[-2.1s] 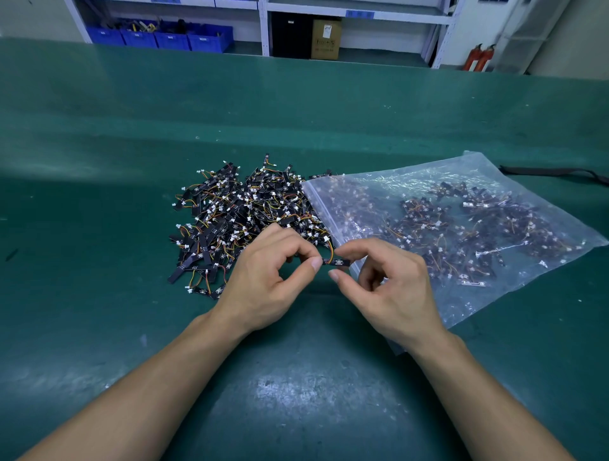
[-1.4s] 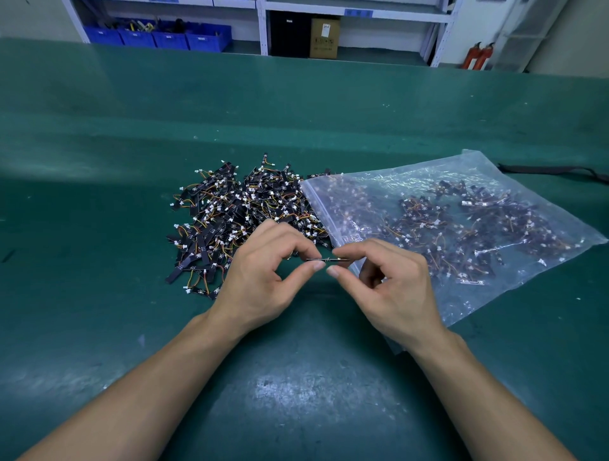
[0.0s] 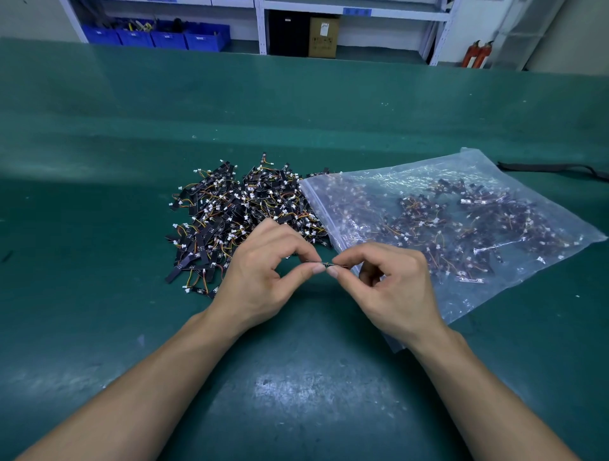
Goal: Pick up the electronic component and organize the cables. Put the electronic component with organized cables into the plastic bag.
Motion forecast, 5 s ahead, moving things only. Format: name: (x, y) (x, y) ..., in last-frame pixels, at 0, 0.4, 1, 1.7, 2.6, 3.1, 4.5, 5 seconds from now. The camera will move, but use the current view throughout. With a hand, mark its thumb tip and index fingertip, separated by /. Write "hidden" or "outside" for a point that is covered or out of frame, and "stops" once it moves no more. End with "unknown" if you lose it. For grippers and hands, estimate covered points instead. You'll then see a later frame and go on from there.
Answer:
clear plastic zip bag of components: (450, 228) (450, 228) (450, 228) (461, 231) (464, 229) (449, 232) stops
small black wired component: (328, 264) (329, 264) (328, 259) (339, 251) hidden hidden hidden hidden
left hand: (320, 260)/(312, 261) (321, 260)/(311, 262) (314, 257)/(307, 259) (319, 251)/(321, 253) (376, 245)/(360, 258) (271, 232)/(263, 225) (317, 253)/(311, 254) (320, 263)/(313, 261)
right hand: (330, 266)/(336, 265) (331, 264)/(336, 263) (352, 265)/(349, 246) (380, 248)/(373, 240) (387, 241)/(382, 231) (348, 262)/(354, 264) (335, 265)/(335, 263) (333, 268)/(336, 268)

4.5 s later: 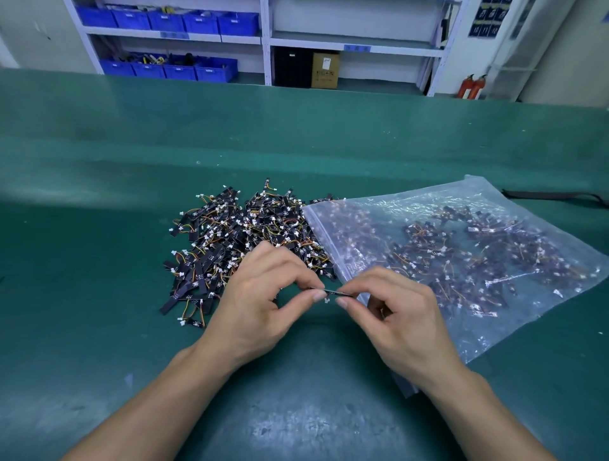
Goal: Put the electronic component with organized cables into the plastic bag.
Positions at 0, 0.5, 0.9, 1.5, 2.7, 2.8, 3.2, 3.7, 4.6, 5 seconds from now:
left hand: (321, 286)/(315, 286) (324, 296)/(317, 293) (326, 296)/(317, 292) (323, 292)/(314, 290) (322, 293)/(315, 280) (322, 290)/(316, 284) (323, 294)/(316, 286) (321, 289)/(316, 286) (321, 298)/(318, 301) (321, 295)/(317, 299)

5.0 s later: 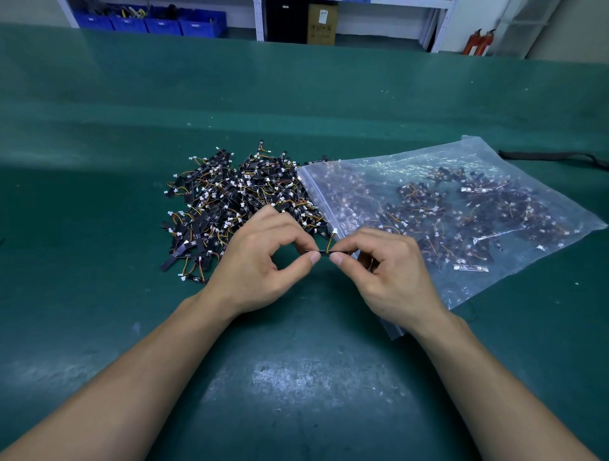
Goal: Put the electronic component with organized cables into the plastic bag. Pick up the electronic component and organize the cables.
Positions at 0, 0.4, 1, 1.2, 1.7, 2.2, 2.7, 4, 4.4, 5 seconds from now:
clear plastic zip bag of components: (452, 218) (452, 218) (459, 218) (464, 218) (474, 219) (472, 221) (447, 222) stops
small black wired component: (326, 253) (326, 249) (329, 238) (334, 232) hidden hidden hidden hidden hidden hidden
small black wired component: hidden hidden hidden hidden hidden hidden hidden hidden (316, 229) (326, 248)
left hand: (314, 249)/(311, 253) (310, 246)/(307, 252) (310, 242)/(315, 237) (320, 235)/(324, 229) (375, 230)/(366, 234) (390, 247)/(402, 230) (304, 245)/(309, 227) (285, 211)/(287, 208) (306, 218)/(311, 213) (309, 233)/(313, 227)
right hand: (334, 252)/(333, 256) (346, 258)/(337, 238) (373, 240)/(366, 227) (380, 233)/(372, 222) (394, 227)/(388, 209) (389, 223)/(389, 207) (353, 256)/(349, 246) (345, 251)/(346, 246) (335, 249)/(331, 232) (333, 254)/(337, 259)

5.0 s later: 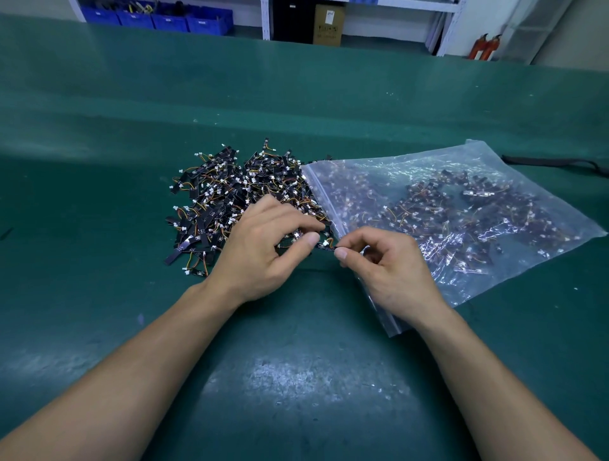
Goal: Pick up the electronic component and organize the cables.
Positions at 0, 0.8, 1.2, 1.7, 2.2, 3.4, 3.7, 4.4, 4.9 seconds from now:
small black wired component: (329, 246) (331, 247) (330, 245) (330, 243) (333, 245) (325, 258) (322, 261) (331, 246) (332, 248)
left hand: (313, 230)/(317, 225) (320, 243)/(320, 243) (320, 240)/(315, 246) (316, 238)/(314, 244) (317, 241)/(315, 246) (324, 241)/(325, 242) (326, 240)/(320, 252) (320, 245)/(319, 251) (321, 245)/(316, 251)
right hand: (336, 252)/(340, 257) (339, 249)/(336, 257) (337, 248)/(336, 258) (337, 248)/(335, 253) (340, 250)/(336, 254) (331, 261)/(332, 269) (328, 264)/(329, 271) (339, 248)/(335, 257) (340, 244)/(338, 252)

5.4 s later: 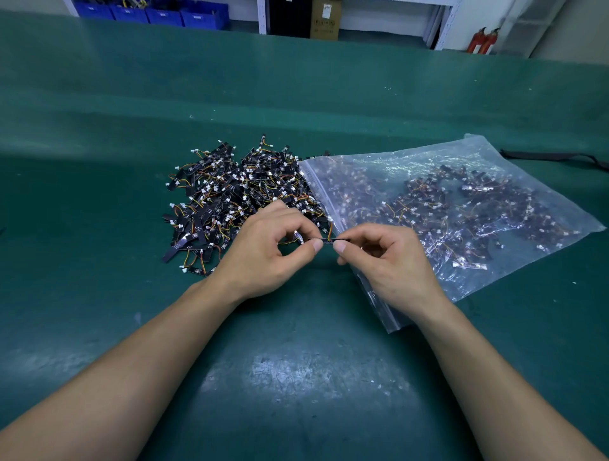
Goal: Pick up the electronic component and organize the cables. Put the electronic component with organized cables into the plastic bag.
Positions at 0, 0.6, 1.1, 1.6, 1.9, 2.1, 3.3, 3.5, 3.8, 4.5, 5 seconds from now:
clear plastic zip bag of components: (450, 215) (450, 215) (450, 215) (450, 215) (450, 215) (450, 215) (450, 215) (450, 215) (450, 215) (460, 216) (478, 214)
small black wired component: (328, 240) (329, 244) (329, 245) (329, 243) (329, 243) (329, 243) (330, 242) (329, 243) (331, 243) (343, 245) hidden
left hand: (318, 240)/(314, 245) (321, 242)/(316, 247) (321, 243)/(317, 247) (318, 237)/(314, 245) (318, 239)/(313, 248) (319, 239)/(314, 248) (318, 240)/(314, 247) (318, 243)/(314, 248) (316, 241)/(312, 249) (327, 240)/(326, 243) (376, 215)/(380, 224)
right hand: (335, 242)/(334, 247) (335, 243)/(335, 251) (335, 245)/(337, 255) (335, 244)/(337, 252) (336, 244)/(336, 253) (336, 244)/(336, 253) (335, 246)/(334, 254) (334, 246)/(334, 255) (358, 250)/(341, 242) (371, 234)/(365, 226) (393, 220)/(384, 204)

